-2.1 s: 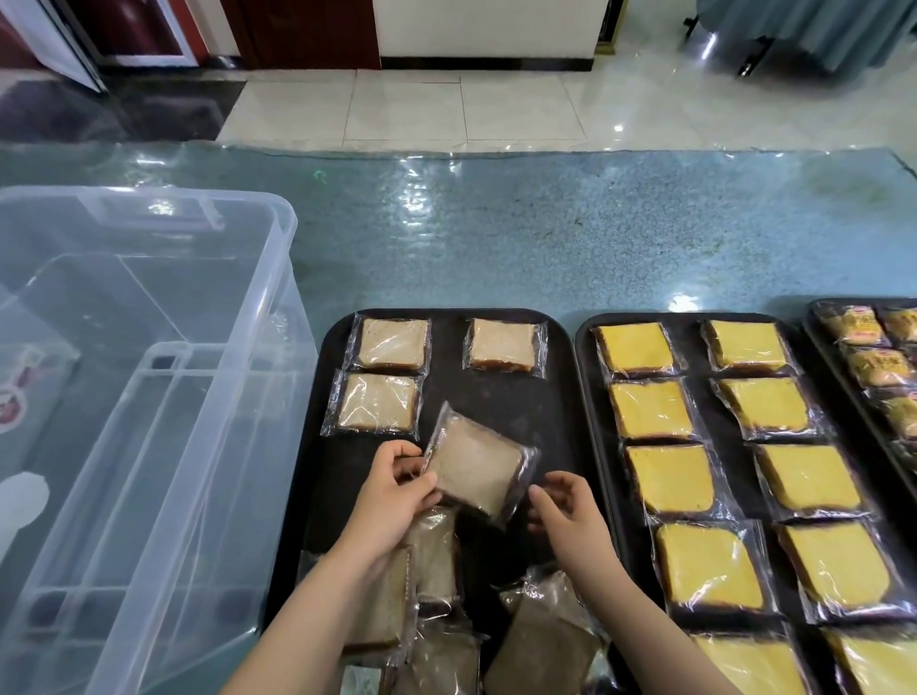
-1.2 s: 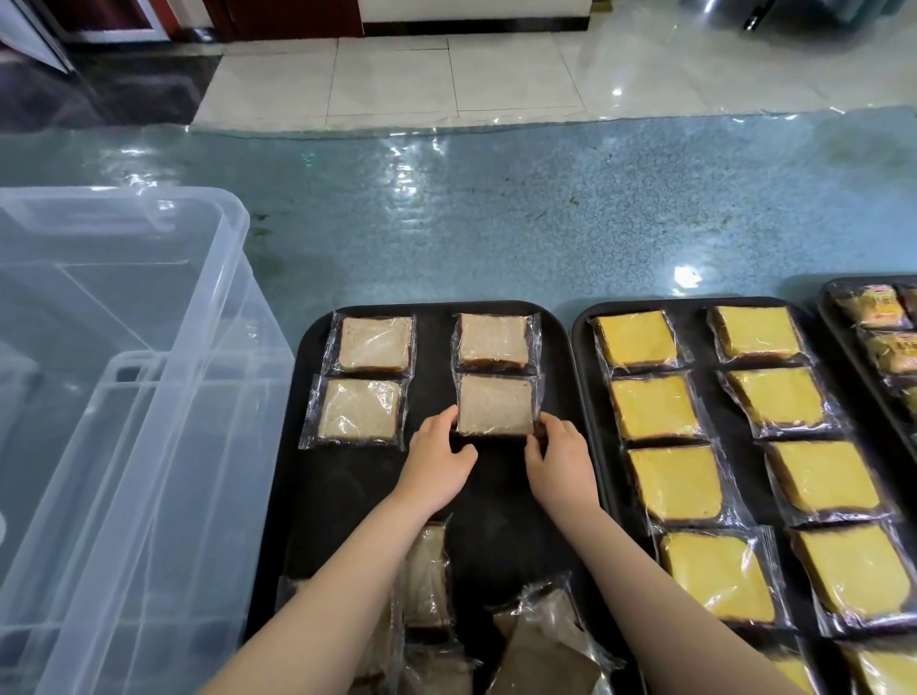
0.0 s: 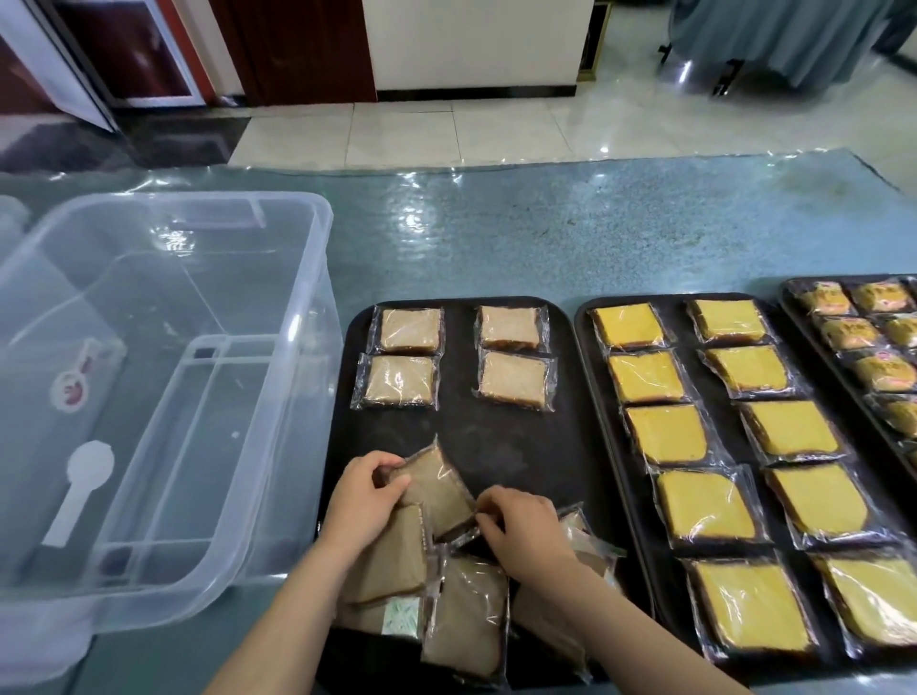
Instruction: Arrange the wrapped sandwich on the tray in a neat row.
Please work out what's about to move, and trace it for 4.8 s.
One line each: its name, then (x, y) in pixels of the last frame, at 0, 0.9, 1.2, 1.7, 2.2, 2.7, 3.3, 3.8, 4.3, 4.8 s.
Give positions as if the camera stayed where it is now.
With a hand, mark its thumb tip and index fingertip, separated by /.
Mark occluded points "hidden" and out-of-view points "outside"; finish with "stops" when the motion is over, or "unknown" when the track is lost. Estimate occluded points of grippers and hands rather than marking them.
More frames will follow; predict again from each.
wrapped brown sandwich: (433, 490) (389, 437) stops
wrapped brown sandwich: (556, 613) (556, 613) (556, 613) (556, 613) (556, 613) (552, 589) (577, 519) (530, 445) (518, 430) (521, 432)
wrapped brown sandwich: (587, 553) (587, 553) (587, 553) (587, 553) (587, 553) (587, 553) (587, 553) (587, 553) (587, 553) (561, 577)
left hand: (408, 475)/(406, 463) (384, 485)/(348, 449) (387, 482)/(361, 432) (412, 474)/(412, 435) (434, 483)/(447, 455) (525, 555)/(526, 522) (518, 533)/(518, 508) (511, 494)/(498, 447) (498, 481)/(483, 429) (525, 533)/(531, 503)
right hand: (477, 512)/(475, 505) (409, 468)/(411, 428) (439, 444)/(457, 402) (498, 413)/(504, 374) (529, 475)/(530, 445) (570, 536)/(565, 536) (625, 480)/(620, 481) (583, 453)/(579, 437) (571, 466)/(579, 430) (569, 564)/(587, 529)

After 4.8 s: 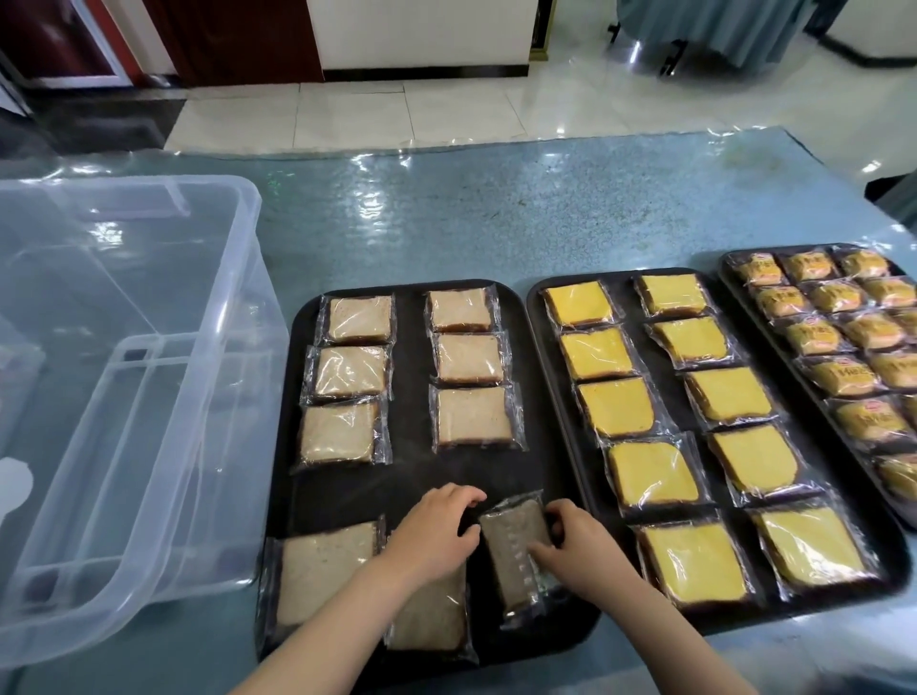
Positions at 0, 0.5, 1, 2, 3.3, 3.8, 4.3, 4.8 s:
wrapped brown sandwich: (520, 555) (518, 561) (495, 537) (494, 494) (495, 483) stops
wrapped brown sandwich: (430, 609) (430, 609) (430, 609) (430, 609) (425, 599) (444, 593) (504, 581) (520, 586)
left hand: (481, 516)/(486, 485) (484, 528)/(482, 491) (474, 522)/(473, 516) (466, 507)/(445, 456) (446, 543)/(439, 523) (443, 531)/(441, 536) (467, 555)/(461, 563) (487, 596)/(476, 577)
right hand: (526, 542)/(544, 506) (529, 528)/(534, 526) (513, 557)/(500, 534) (505, 514)/(519, 480) (504, 508)/(531, 458) (495, 568)/(491, 561) (539, 571)/(551, 549) (556, 561)/(567, 563)

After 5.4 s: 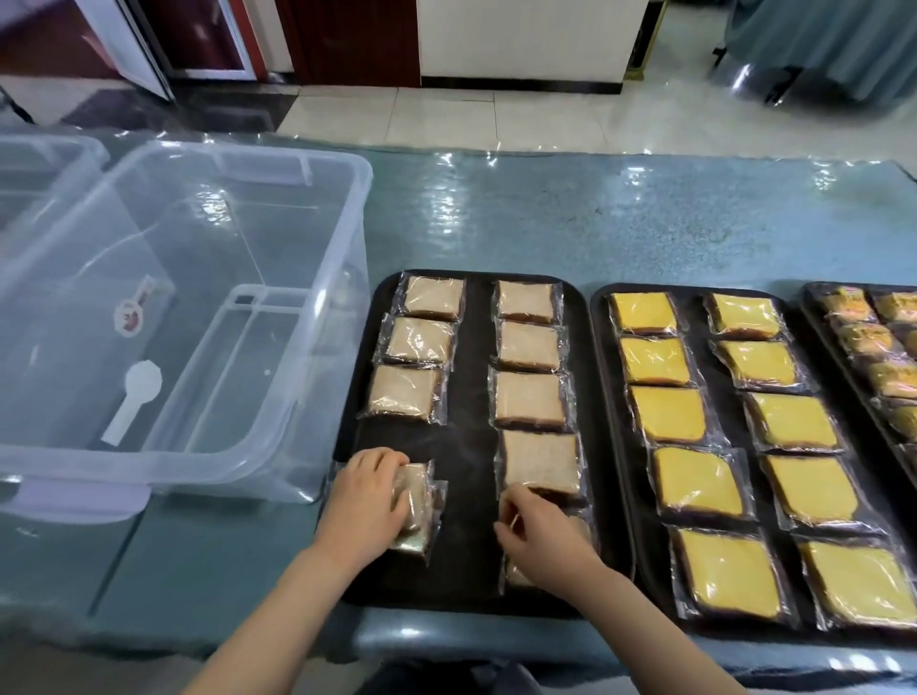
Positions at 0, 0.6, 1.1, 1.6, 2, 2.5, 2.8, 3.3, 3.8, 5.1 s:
wrapped brown sandwich: (390, 497) (389, 516) (392, 532) (392, 451) stops
wrapped brown sandwich: (401, 533) (401, 533) (401, 533) (401, 533) (401, 533) (388, 553) (387, 555) (382, 535) (385, 546) (390, 542)
left hand: (404, 493)/(405, 465) (395, 518)/(391, 475) (387, 514)/(383, 492) (391, 494)/(401, 450) (383, 504)/(399, 461) (390, 590)/(405, 515) (368, 601)/(402, 521) (364, 526)/(383, 517) (373, 517)/(386, 506) (373, 556)/(385, 523)
right hand: (494, 523)/(503, 522) (407, 525)/(427, 518) (429, 531)/(435, 531) (427, 468)/(430, 470) (437, 489)/(445, 471) (409, 585)/(406, 519) (411, 595)/(407, 522) (407, 534)/(414, 518) (413, 523)/(425, 528) (441, 558)/(431, 517)

